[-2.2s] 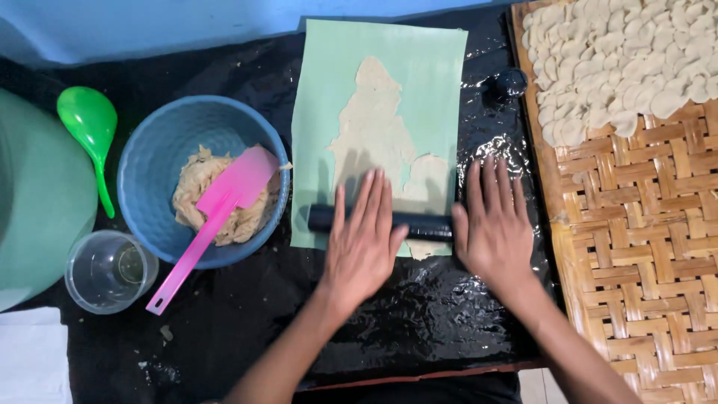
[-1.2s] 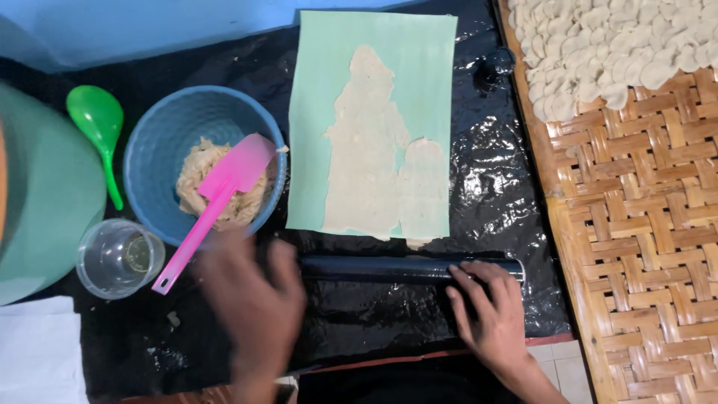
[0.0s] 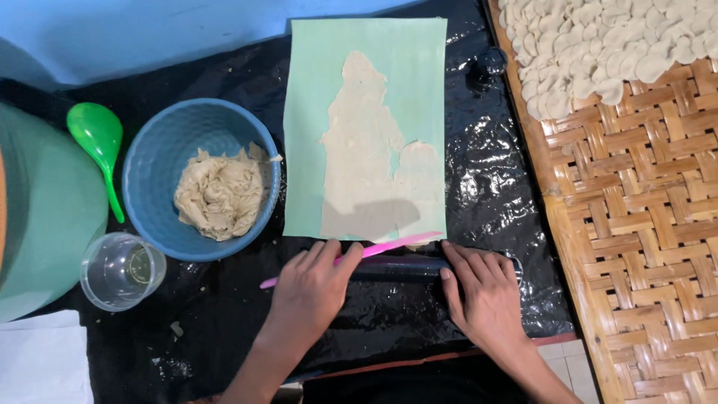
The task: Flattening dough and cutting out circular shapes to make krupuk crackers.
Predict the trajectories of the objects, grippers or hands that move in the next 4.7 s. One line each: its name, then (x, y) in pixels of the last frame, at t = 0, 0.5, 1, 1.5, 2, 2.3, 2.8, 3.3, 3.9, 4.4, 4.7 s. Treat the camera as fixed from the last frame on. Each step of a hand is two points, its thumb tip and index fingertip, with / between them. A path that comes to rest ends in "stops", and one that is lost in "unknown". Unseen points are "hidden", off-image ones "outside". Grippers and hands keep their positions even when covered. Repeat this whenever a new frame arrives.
black rolling pin: (411, 269) (410, 266) (409, 283) (418, 300) (413, 299) (418, 303) (418, 302) (414, 297) (395, 236) (392, 216) (391, 221)
pink spatula: (355, 255) (358, 250) (366, 253) (323, 290) (355, 276) (319, 250) (322, 253) (207, 241) (216, 231) stops
thin dough scrap: (417, 245) (414, 248) (417, 258) (424, 255) (430, 260) (383, 232) (390, 239) (390, 239) hidden hidden hidden
left hand: (341, 269)/(355, 245) (343, 259)/(361, 241) (362, 259)/(368, 247) (345, 277)/(325, 291) (363, 273)/(346, 280) (332, 254)/(321, 245) (327, 266)/(330, 236) (209, 255)/(200, 224) (375, 254)/(374, 219) (390, 214)/(368, 168) (387, 235)/(365, 185)
right hand: (448, 270)/(449, 243) (446, 262)/(447, 237) (441, 287)/(446, 256) (443, 302)/(450, 274) (441, 305)/(449, 276) (444, 304)/(451, 276) (435, 314)/(452, 273) (445, 305)/(448, 264) (428, 253)/(440, 208) (430, 206)/(443, 165) (428, 222)/(444, 178)

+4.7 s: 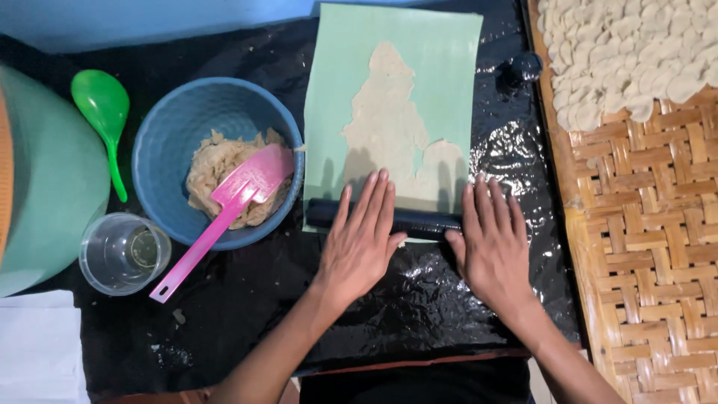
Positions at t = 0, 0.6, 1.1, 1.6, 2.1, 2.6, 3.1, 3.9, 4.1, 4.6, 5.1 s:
black rolling pin: (415, 224) (420, 272) (442, 247) (450, 212) (436, 219) stops
pink spatula: (226, 217) (226, 217) (226, 217) (226, 217) (227, 222) (202, 213) (215, 187) (226, 208) (223, 218) (229, 242) (224, 210)
blue plastic bowl of dough: (218, 164) (218, 164) (218, 164) (218, 164) (218, 164) (227, 162) (228, 170) (226, 168) (218, 172) (221, 168) (235, 162)
left hand: (406, 238)/(388, 185) (364, 280)/(371, 249) (399, 257)/(394, 218) (417, 176)/(395, 126) (234, 217)/(196, 201) (187, 211)/(186, 202) (223, 181)/(226, 179) (245, 190)/(232, 204) (235, 204)/(230, 220) (231, 234)/(224, 245) (226, 194)/(225, 203)
right hand: (449, 229)/(470, 185) (474, 294)/(464, 261) (481, 269)/(482, 230) (488, 184)/(504, 147) (415, 213)/(424, 179) (301, 174)/(312, 174) (286, 211)/(304, 185) (307, 207)/(311, 190) (318, 205)/(299, 175) (328, 199)/(295, 152) (304, 174)/(315, 137)

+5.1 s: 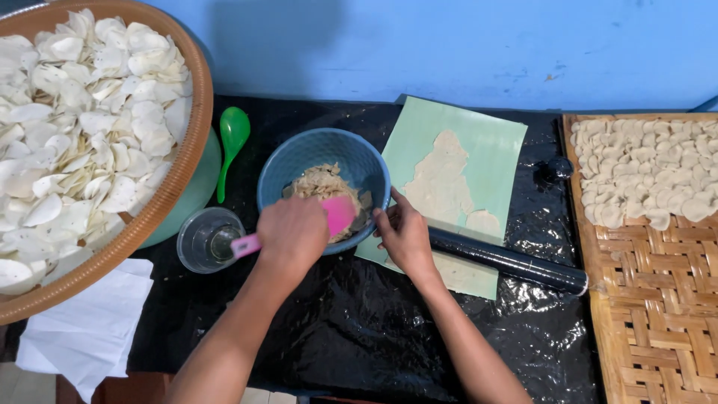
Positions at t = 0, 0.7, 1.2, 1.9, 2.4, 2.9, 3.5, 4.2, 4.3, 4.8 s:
black rolling pin: (492, 256) (492, 256) (492, 256) (496, 257) (513, 224) (507, 218) (505, 215) (502, 225) stops
pink spatula: (297, 229) (310, 214) (302, 238) (328, 272) (397, 275) (419, 281) (421, 281) (389, 266) (354, 252) (343, 212)
blue plastic bowl of dough: (324, 191) (324, 190) (323, 198) (320, 205) stops
small lump of dough: hidden (369, 193) (373, 206) (400, 225) (467, 234) (472, 226) (470, 230) (467, 236) stops
left hand: (316, 211)/(310, 219) (342, 201)/(330, 211) (331, 217)/(318, 231) (346, 256)/(331, 271) (412, 275)/(412, 262) (432, 295)/(432, 249) (433, 296)/(446, 250) (416, 286)/(416, 241) (375, 269)/(366, 239) (360, 244)/(355, 208)
right hand: (376, 210)/(388, 186) (377, 215)/(388, 186) (380, 217)/(388, 188) (502, 273)/(518, 233) (533, 223)/(544, 205) (535, 210)/(545, 200) (535, 207)/(539, 204) (525, 218)/(536, 214) (517, 224)/(537, 213) (502, 236)/(536, 220)

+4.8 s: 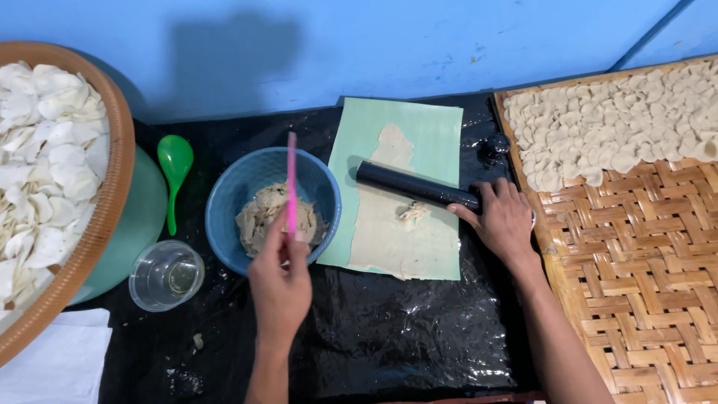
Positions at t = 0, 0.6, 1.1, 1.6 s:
black rolling pin: (444, 195) (442, 193) (464, 189) (476, 240)
pink spatula: (292, 213) (268, 240) stops
light green sheet: (395, 187) (395, 187) (397, 193) (403, 212)
flattened dough sheet: (396, 208) (396, 208) (401, 214) (406, 233)
left hand: (303, 240)/(292, 206) (321, 255)/(319, 269) (339, 265)/(346, 266) (346, 293)/(355, 308)
right hand: (449, 209)/(479, 189) (447, 217)/(474, 194) (472, 219)/(501, 202) (493, 258)/(485, 220)

